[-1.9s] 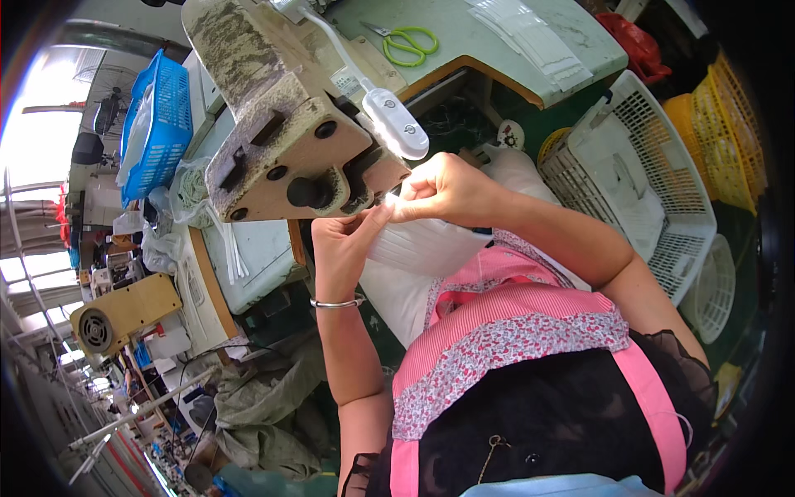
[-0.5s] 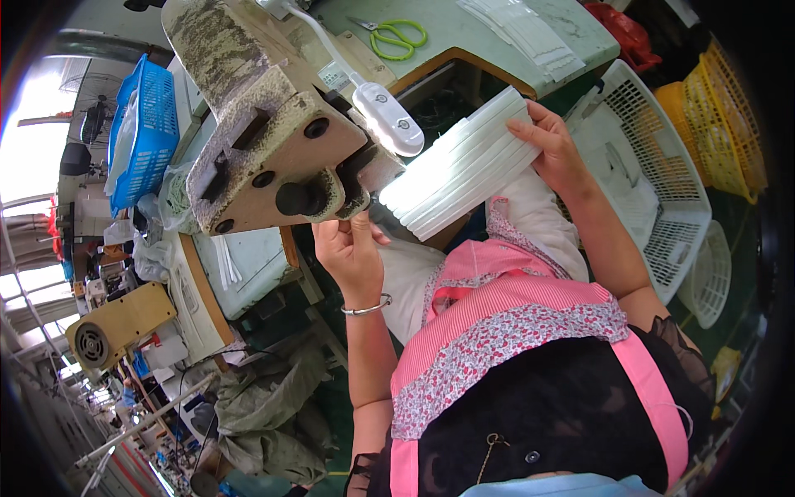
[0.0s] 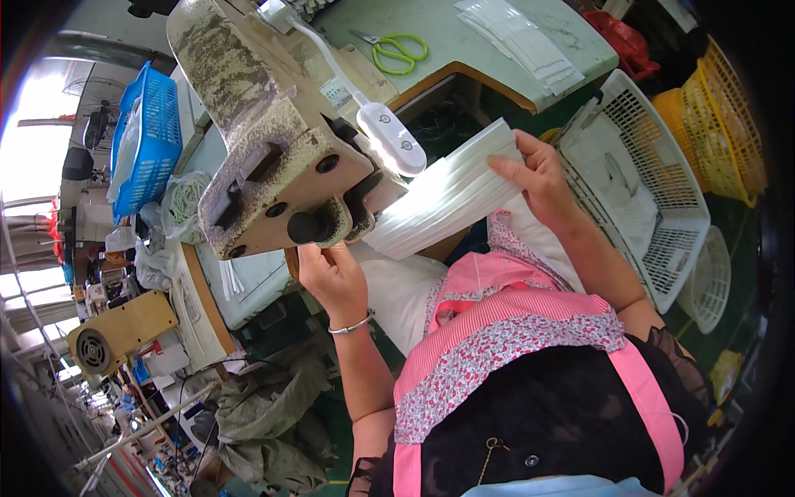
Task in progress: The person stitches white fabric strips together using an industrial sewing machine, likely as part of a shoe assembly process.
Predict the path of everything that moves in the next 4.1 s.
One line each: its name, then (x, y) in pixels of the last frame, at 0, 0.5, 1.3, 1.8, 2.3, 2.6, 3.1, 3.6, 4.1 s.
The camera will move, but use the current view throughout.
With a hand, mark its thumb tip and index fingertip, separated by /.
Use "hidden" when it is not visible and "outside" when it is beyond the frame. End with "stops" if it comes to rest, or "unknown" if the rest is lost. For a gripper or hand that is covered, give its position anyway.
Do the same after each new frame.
white fabric strips: (445, 193) (414, 216) (411, 221) (390, 250) (376, 273) (449, 227) (467, 196) (467, 205) (452, 197)
left hand: (329, 231)/(327, 227) (314, 240)/(312, 237) (380, 227)/(370, 225) (350, 254)/(346, 264) (344, 286)/(343, 289) (393, 265)/(395, 265) (398, 219)/(401, 219) (390, 223)/(393, 224) (360, 233)/(371, 235)
right hand: (498, 163)/(486, 150) (462, 192)/(457, 182) (449, 191)/(442, 181) (416, 221)/(411, 216) (393, 242)/(398, 247) (504, 185)/(493, 185) (537, 156)/(524, 154) (531, 179)/(521, 170) (497, 170)/(490, 157)

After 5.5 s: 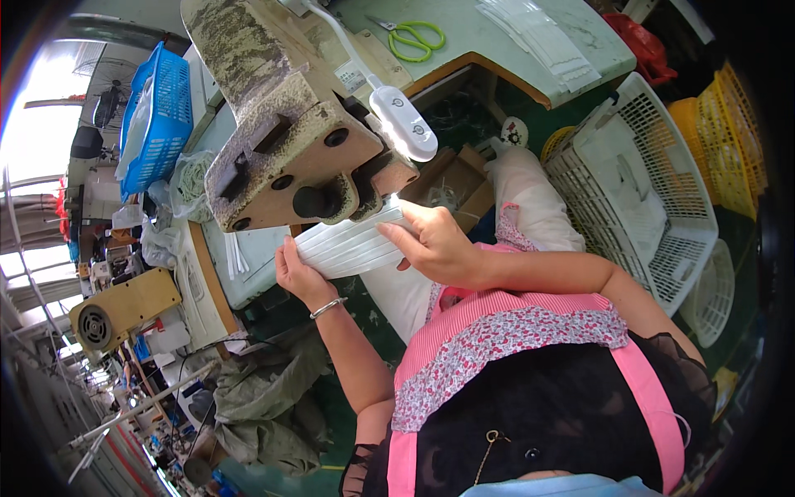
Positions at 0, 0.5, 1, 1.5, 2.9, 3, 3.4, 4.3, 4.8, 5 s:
white fabric strips: (352, 245) (430, 233) (474, 189) (475, 191) (456, 178) (450, 183) (450, 186) (360, 252) (416, 252) (420, 246)
left hand: (285, 239)/(298, 246) (295, 274)/(316, 254) (400, 211)/(403, 209) (394, 209)/(397, 212) (370, 216)/(377, 226) (365, 219)/(369, 226) (358, 209)/(363, 208) (268, 275)/(279, 274) (405, 219)/(405, 212) (398, 210)/(399, 212)
right hand: (386, 230)/(380, 229) (495, 195)/(481, 193) (541, 163)/(526, 158) (539, 172)/(527, 164) (513, 141)/(499, 137) (508, 150)/(494, 145) (502, 159)/(488, 152) (388, 227)/(380, 236) (411, 226)/(428, 232) (406, 216)/(431, 224)

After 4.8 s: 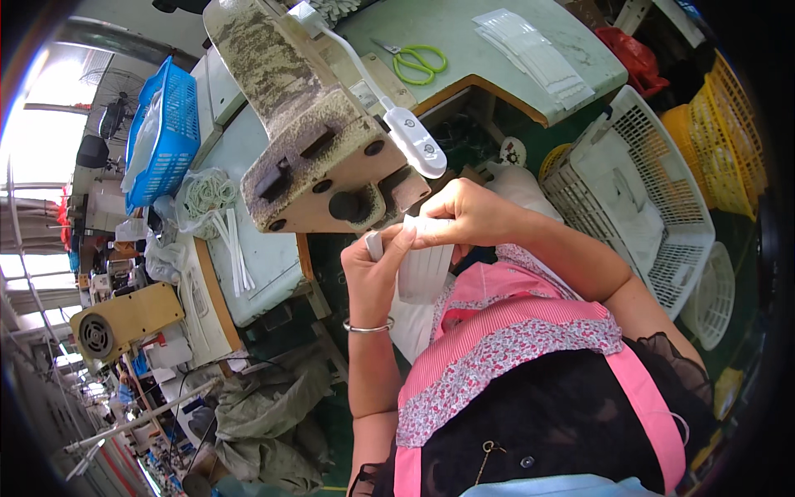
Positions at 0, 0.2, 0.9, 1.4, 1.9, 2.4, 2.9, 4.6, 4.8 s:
white fabric strips: (424, 267) (427, 261) (438, 258) (428, 263) (480, 210) (479, 202) (473, 200) (400, 262) (472, 223)
left hand: (413, 235)/(412, 230) (406, 227)/(407, 230) (404, 227)/(402, 227) (404, 234)/(404, 236) (417, 232)/(419, 245) (411, 220)/(416, 234) (398, 223)/(401, 227) (284, 285)/(298, 285) (392, 247)/(396, 238)
right hand: (420, 241)/(434, 247) (415, 232)/(438, 240) (419, 231)/(443, 232) (423, 234)/(437, 236) (546, 180)/(537, 178) (541, 172)/(533, 169) (531, 168)/(522, 164) (439, 233)/(429, 238) (538, 187)/(522, 188)

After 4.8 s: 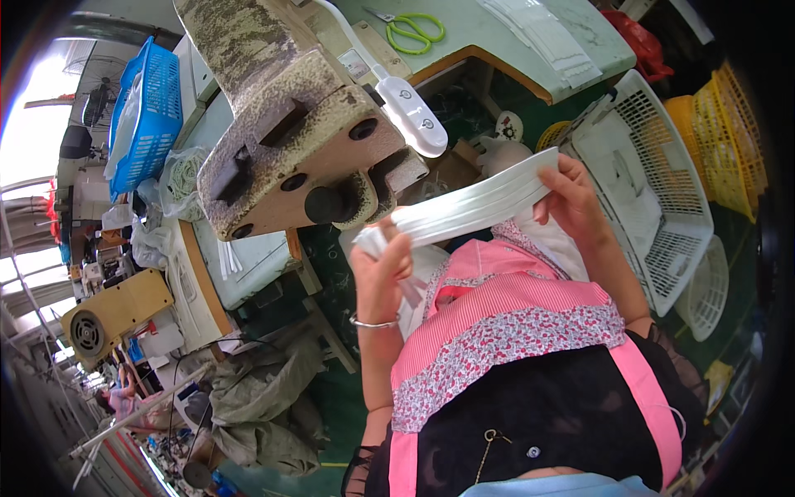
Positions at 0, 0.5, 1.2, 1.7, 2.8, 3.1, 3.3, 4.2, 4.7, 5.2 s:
white fabric strips: (472, 205) (479, 175) (473, 172) (459, 176) (393, 253) (472, 201) (477, 186) (476, 180) (447, 174) (420, 194)
left hand: (385, 230)/(390, 220) (409, 204)/(409, 209) (386, 209)/(387, 213) (365, 201)/(370, 209) (280, 271)/(295, 263) (409, 225)/(409, 225) (427, 213)/(422, 217) (395, 209)/(400, 211) (354, 218)/(366, 230) (324, 221)/(332, 235)
right hand: (545, 170)/(528, 170) (550, 151)/(533, 147) (526, 158)/(516, 148) (511, 157)/(499, 148) (435, 220)/(424, 221) (549, 168)/(530, 163) (502, 179)/(489, 171) (471, 186)/(462, 180) (428, 193)/(418, 185) (439, 199)/(426, 199)

